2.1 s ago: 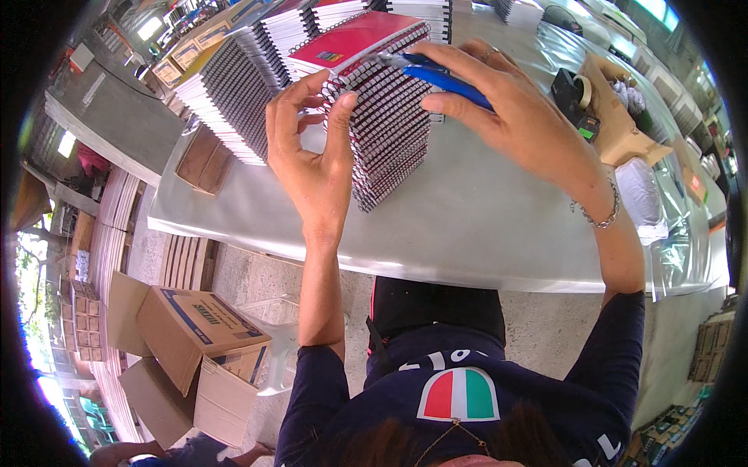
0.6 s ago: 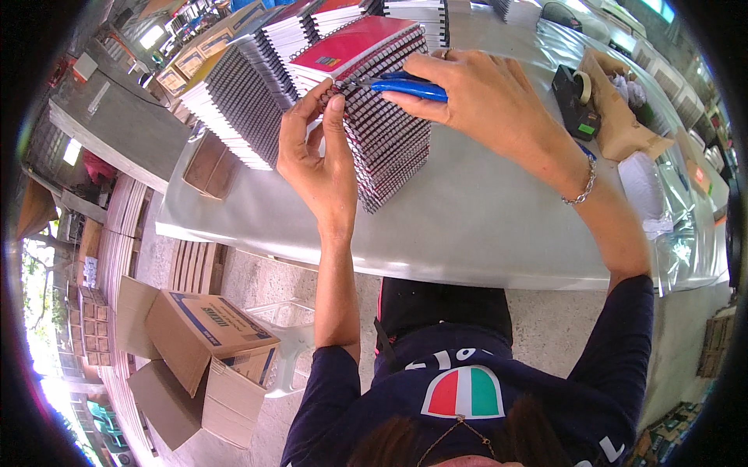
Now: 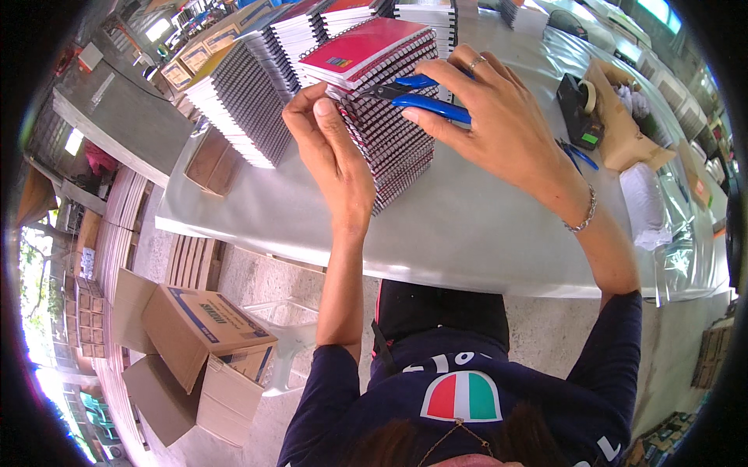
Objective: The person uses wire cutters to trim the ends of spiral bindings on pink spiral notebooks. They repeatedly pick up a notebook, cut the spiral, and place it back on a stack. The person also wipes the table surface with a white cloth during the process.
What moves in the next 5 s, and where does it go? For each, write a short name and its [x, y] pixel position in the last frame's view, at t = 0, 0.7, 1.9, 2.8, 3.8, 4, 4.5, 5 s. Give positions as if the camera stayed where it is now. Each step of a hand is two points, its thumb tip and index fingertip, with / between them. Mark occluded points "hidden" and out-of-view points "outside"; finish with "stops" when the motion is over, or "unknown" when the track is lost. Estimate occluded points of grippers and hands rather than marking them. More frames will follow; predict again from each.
blue-handled wire cutters: [415, 96] [416, 104] [406, 112] [409, 125] [419, 132] [411, 134] [415, 142] [411, 141]
bunch of black spiral wire clippings: hidden [332, 121] [335, 131] [341, 140] [336, 152] [337, 157] [350, 153] [348, 154]
left hand: [320, 101]/[322, 87] [345, 108]/[334, 99] [346, 117]/[335, 104] [354, 128]/[342, 123] [345, 136]/[332, 126] [347, 143]/[329, 131] [362, 139]/[352, 133] [359, 140]/[352, 134]
right hand: [416, 118]/[429, 69] [409, 125]/[433, 97] [405, 136]/[422, 95] [404, 147]/[425, 125] [414, 152]/[430, 120] [409, 155]/[422, 116] [405, 154]/[428, 144] [405, 153]/[427, 138]

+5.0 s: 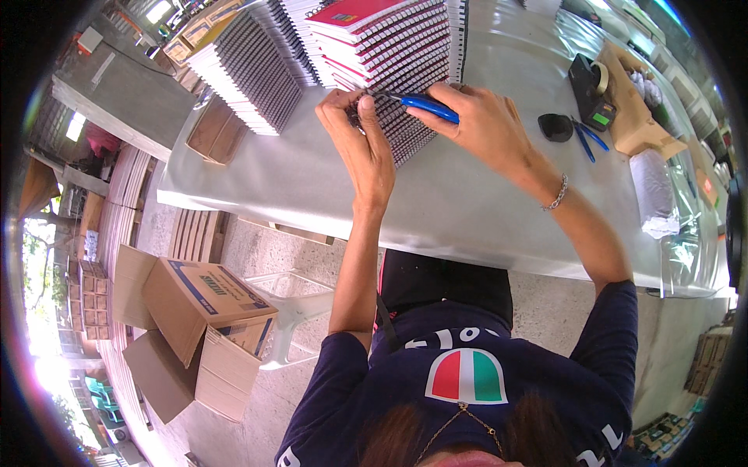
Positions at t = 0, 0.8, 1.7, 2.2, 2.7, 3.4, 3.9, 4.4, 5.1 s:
bunch of black spiral wire clippings: [354, 114] [352, 112] [351, 115] [353, 124] [358, 123] [357, 124] [355, 124] [345, 128] [357, 127]
left hand: [366, 100]/[359, 95] [364, 97]/[359, 94] [363, 104]/[355, 101] [365, 111]/[357, 104] [376, 114]/[362, 105] [373, 115]/[360, 106] [370, 113]/[360, 107] [351, 115]/[338, 102] [373, 118]/[362, 111]
right hand: [414, 115]/[437, 102] [414, 115]/[434, 97] [414, 121]/[432, 103] [412, 131]/[425, 95] [413, 134]/[432, 119] [409, 130]/[423, 92] [412, 124]/[425, 93] [419, 136]/[434, 100] [421, 133]/[438, 102]

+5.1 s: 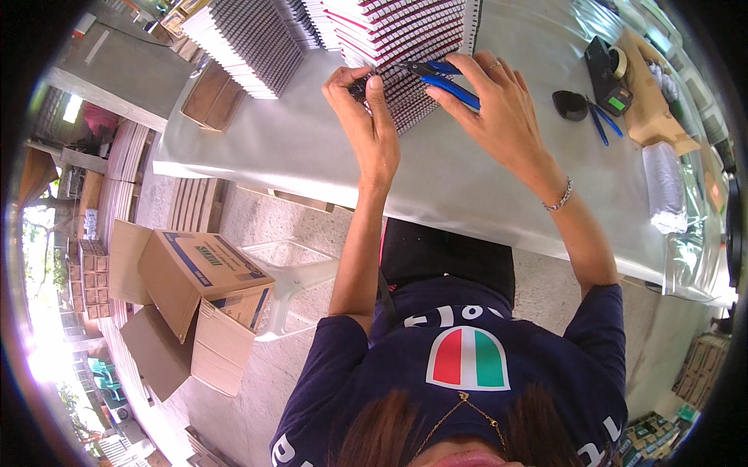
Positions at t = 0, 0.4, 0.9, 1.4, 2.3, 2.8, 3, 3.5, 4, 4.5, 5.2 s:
blue-handled wire cutters: [437, 77] [421, 77] [431, 84] [422, 87] [429, 92] [420, 94] [424, 99] [424, 101] [430, 105] [424, 109] [424, 111]
bunch of black spiral wire clippings: [359, 89] [358, 89] [342, 93] [357, 94] [355, 100] [359, 104] [358, 102] [364, 109] [356, 110] [368, 113] [369, 117]
left hand: [376, 79]/[365, 72] [377, 80]/[364, 73] [345, 79]/[340, 69] [372, 83]/[360, 74] [367, 90]/[360, 82] [375, 95]/[367, 85] [371, 95]/[365, 85] [378, 98]/[368, 88] [368, 98]/[359, 90] [384, 105]/[371, 92] [385, 108]/[369, 96]
right hand: [429, 96]/[448, 65] [420, 91]/[436, 60] [424, 105]/[441, 68] [420, 102]/[437, 86] [418, 110]/[441, 94] [416, 107]/[433, 81] [414, 114]/[436, 105] [419, 112]/[435, 84] [417, 118]/[437, 108] [418, 118]/[434, 97] [419, 124]/[433, 94]

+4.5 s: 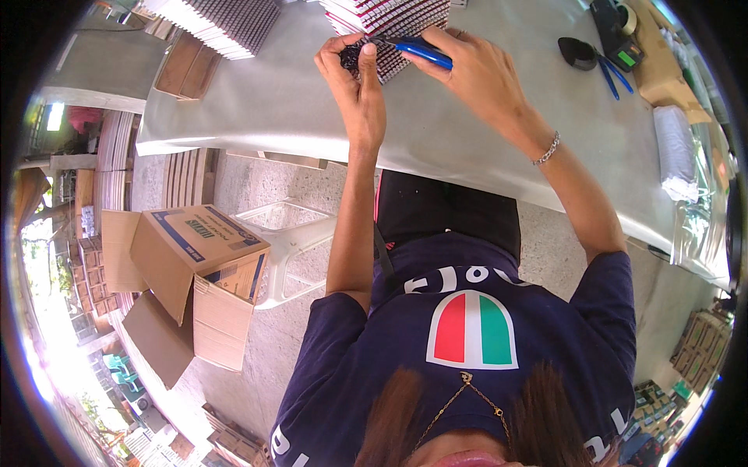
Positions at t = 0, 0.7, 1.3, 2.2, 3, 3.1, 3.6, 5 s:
blue-handled wire cutters: [415, 49] [415, 51] [417, 59] [411, 57] [413, 61] [411, 61] [424, 65] [426, 68]
bunch of black spiral wire clippings: [351, 57] [352, 61] [343, 66] [345, 64] [350, 75] [348, 75] [338, 78] [338, 81]
left hand: [369, 47]/[354, 35] [370, 50]/[352, 40] [366, 54]/[345, 46] [369, 59]/[356, 49] [372, 63]/[357, 52] [368, 64]/[355, 55] [349, 62]/[343, 56] [350, 66]/[338, 58]
right hand: [408, 58]/[426, 37] [411, 66]/[425, 33] [417, 75]/[427, 40] [411, 72]/[419, 41] [415, 75]/[426, 42] [411, 73]/[421, 40] [420, 81]/[431, 52] [423, 85]/[434, 54]

